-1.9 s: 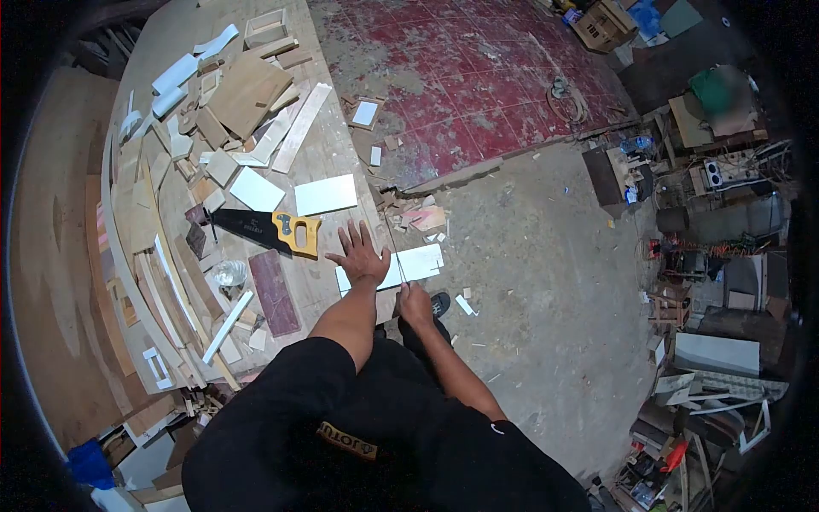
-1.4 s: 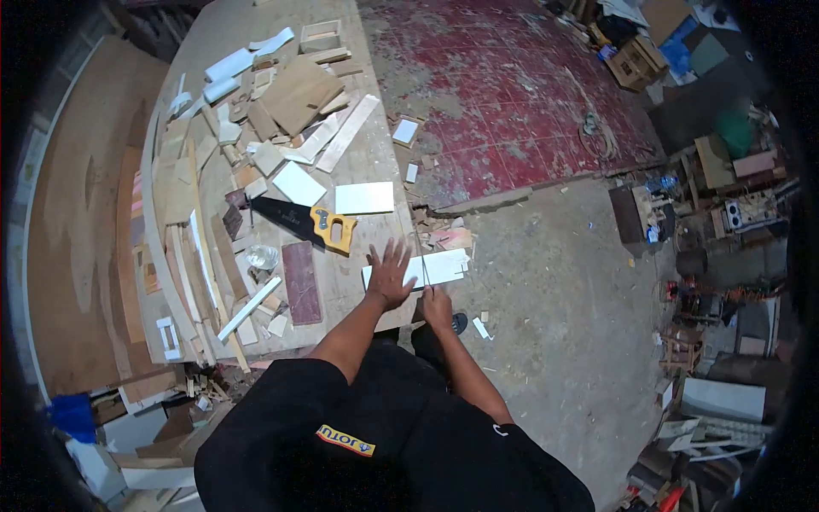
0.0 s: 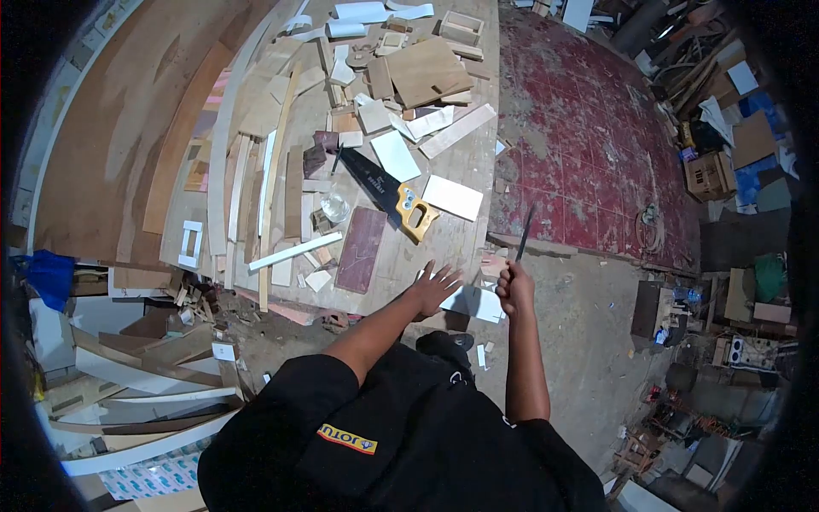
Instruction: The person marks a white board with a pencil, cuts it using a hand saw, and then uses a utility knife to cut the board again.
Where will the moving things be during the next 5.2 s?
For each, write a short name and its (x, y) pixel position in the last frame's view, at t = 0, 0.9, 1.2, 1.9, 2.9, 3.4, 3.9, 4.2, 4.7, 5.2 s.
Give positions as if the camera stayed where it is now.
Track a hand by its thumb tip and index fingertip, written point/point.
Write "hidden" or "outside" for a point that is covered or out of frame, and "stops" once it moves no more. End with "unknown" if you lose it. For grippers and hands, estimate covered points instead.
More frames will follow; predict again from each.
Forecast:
yellow-handled hand saw: (392, 196) (392, 194) (387, 196) (460, 212) (510, 309) (522, 329) (516, 320) (515, 318) (520, 314) (506, 325)
narrow black-handled saw: (523, 241) (364, 211) stops
left hand: (440, 310)/(461, 281) (439, 305)/(460, 280) (447, 301)/(460, 281) (435, 307)/(459, 283) (443, 310)/(461, 277) (450, 313)/(461, 277) (450, 314)/(462, 275) (452, 314)/(464, 275) (464, 306)/(451, 264) (467, 289)/(441, 260)
right hand: (511, 260)/(508, 262) (431, 222)/(446, 224) (418, 216)/(423, 222) (484, 258)/(482, 254) (498, 359)/(502, 351) (506, 375)/(509, 367) (502, 370)/(505, 361) (501, 367)/(505, 358) (507, 364)/(510, 354) (491, 373)/(494, 371)

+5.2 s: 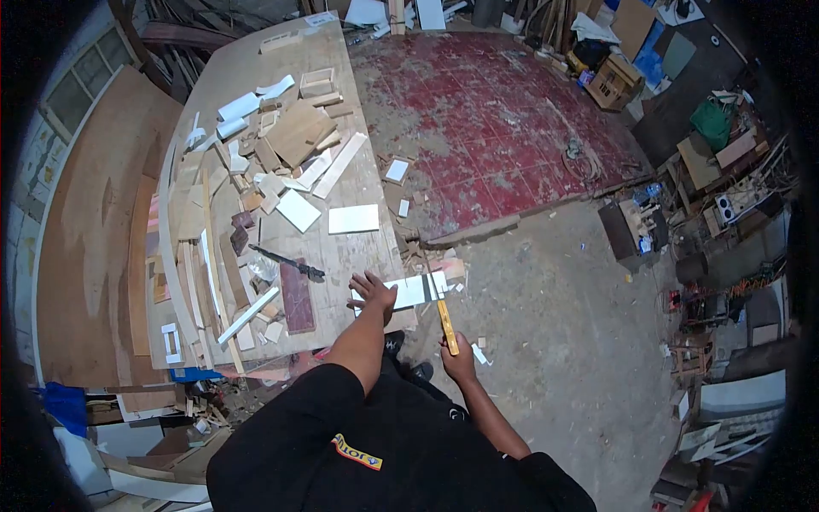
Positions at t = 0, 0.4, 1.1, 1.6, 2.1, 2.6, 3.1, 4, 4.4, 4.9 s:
yellow-handled hand saw: (438, 297) (426, 307) (422, 309) (421, 314) (427, 308) (422, 313) (421, 302) (417, 283) stops
right hand: (445, 345)/(446, 342) (430, 355)/(431, 350) (427, 356)/(428, 352) (426, 360)/(427, 354) (430, 358)/(430, 355) (427, 362)/(429, 358) (425, 346)/(428, 349) (416, 317)/(423, 323) (426, 307)/(434, 318) (424, 316)/(432, 324)

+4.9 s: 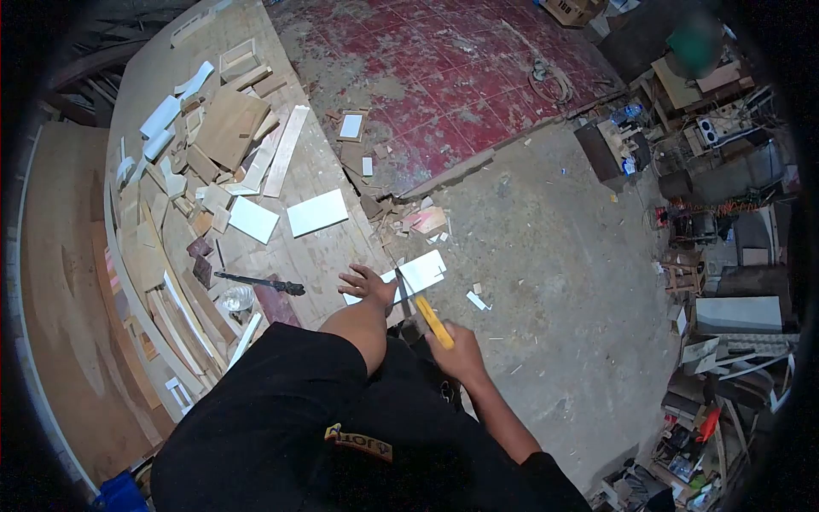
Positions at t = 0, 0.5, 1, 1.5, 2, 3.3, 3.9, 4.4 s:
yellow-handled hand saw: (413, 293) (411, 285) (406, 279) (412, 284) (414, 287) (411, 287) (419, 287) (414, 275)
left hand: (398, 278)/(349, 264) (400, 275)/(349, 264) (401, 274)/(349, 267) (400, 278)/(348, 264) (402, 276)/(349, 266) (400, 275)/(349, 266) (390, 266)/(368, 242) (391, 262)/(372, 238)
right hand: (428, 335)/(438, 337) (421, 321)/(431, 325) (417, 315)/(425, 318) (424, 320)/(432, 322) (427, 324)/(436, 324) (430, 305)/(439, 311) (435, 318)/(448, 329) (430, 307)/(441, 318)

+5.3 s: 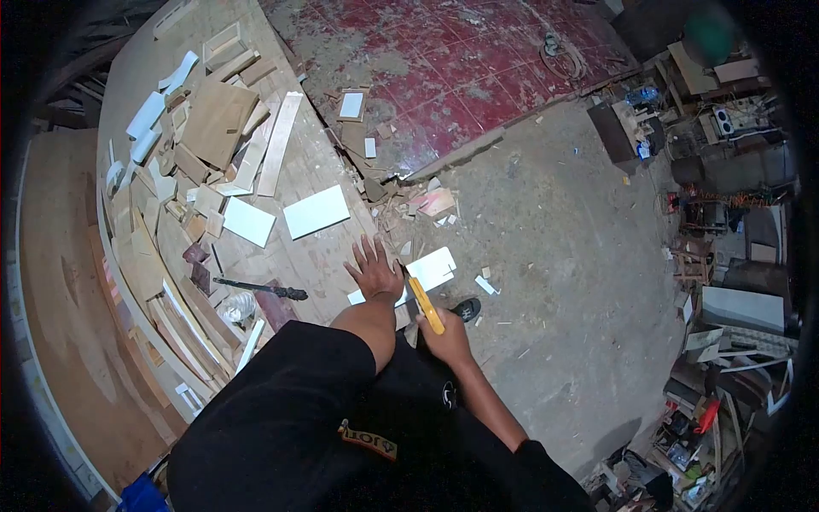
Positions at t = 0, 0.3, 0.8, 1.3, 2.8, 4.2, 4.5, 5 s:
yellow-handled hand saw: (412, 280) (415, 287) (429, 311) (427, 305) (410, 285) (422, 313) (426, 319) (415, 294)
right hand: (419, 316)/(429, 320) (427, 321)/(436, 328) (447, 354)/(455, 359) (441, 347)/(447, 350) (421, 316)/(431, 320) (435, 351)/(447, 356) (435, 362)/(447, 368) (423, 333)/(432, 336)

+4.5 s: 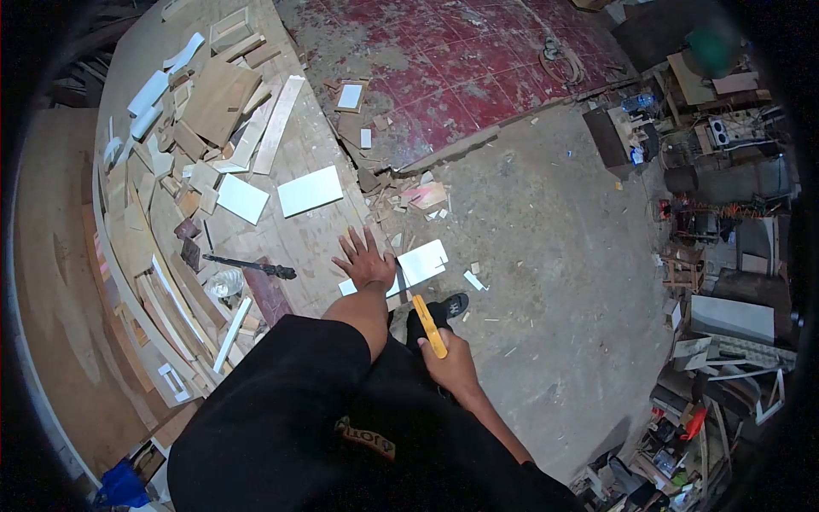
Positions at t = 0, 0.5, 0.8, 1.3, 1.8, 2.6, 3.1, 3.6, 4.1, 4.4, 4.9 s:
yellow-handled hand saw: (415, 294) (404, 271) (406, 275) (417, 295) (420, 304) (414, 294) (420, 296) (421, 301) (429, 300) (424, 304) (413, 276)
right hand: (423, 339)/(434, 346) (411, 311)/(420, 315) (416, 312)/(425, 319) (429, 340)/(439, 346) (430, 346)/(439, 352) (433, 334)/(440, 341) (431, 338)/(440, 343) (430, 348)/(437, 352) (444, 340)/(451, 345) (438, 344)/(445, 349) (422, 309)/(427, 308)

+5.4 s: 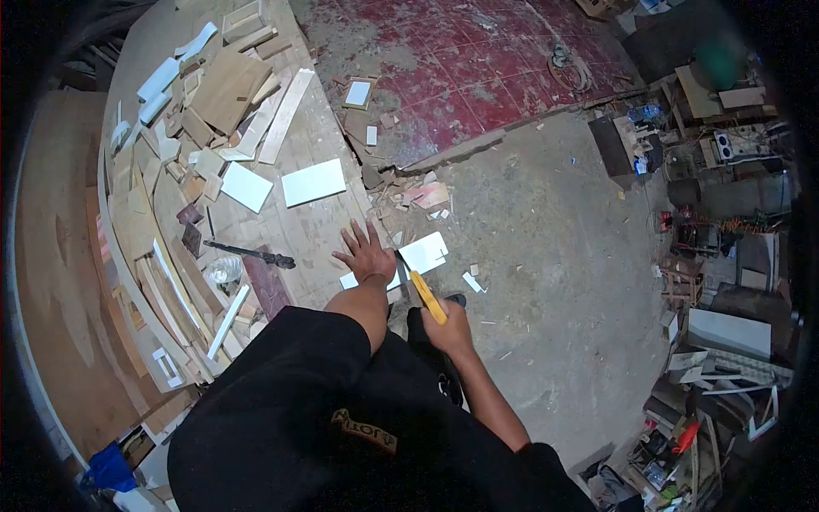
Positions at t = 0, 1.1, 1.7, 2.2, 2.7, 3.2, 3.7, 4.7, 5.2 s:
yellow-handled hand saw: (412, 274) (413, 279) (408, 282) (407, 284) (406, 274) (418, 307) (409, 279) stops
right hand: (422, 309)/(430, 316) (422, 321)/(435, 325) (411, 314)/(426, 323) (412, 323)/(423, 325) (418, 304)/(428, 316) (426, 353)/(434, 358) (414, 318)/(425, 324) (416, 314)/(427, 322) (416, 311)/(426, 318)

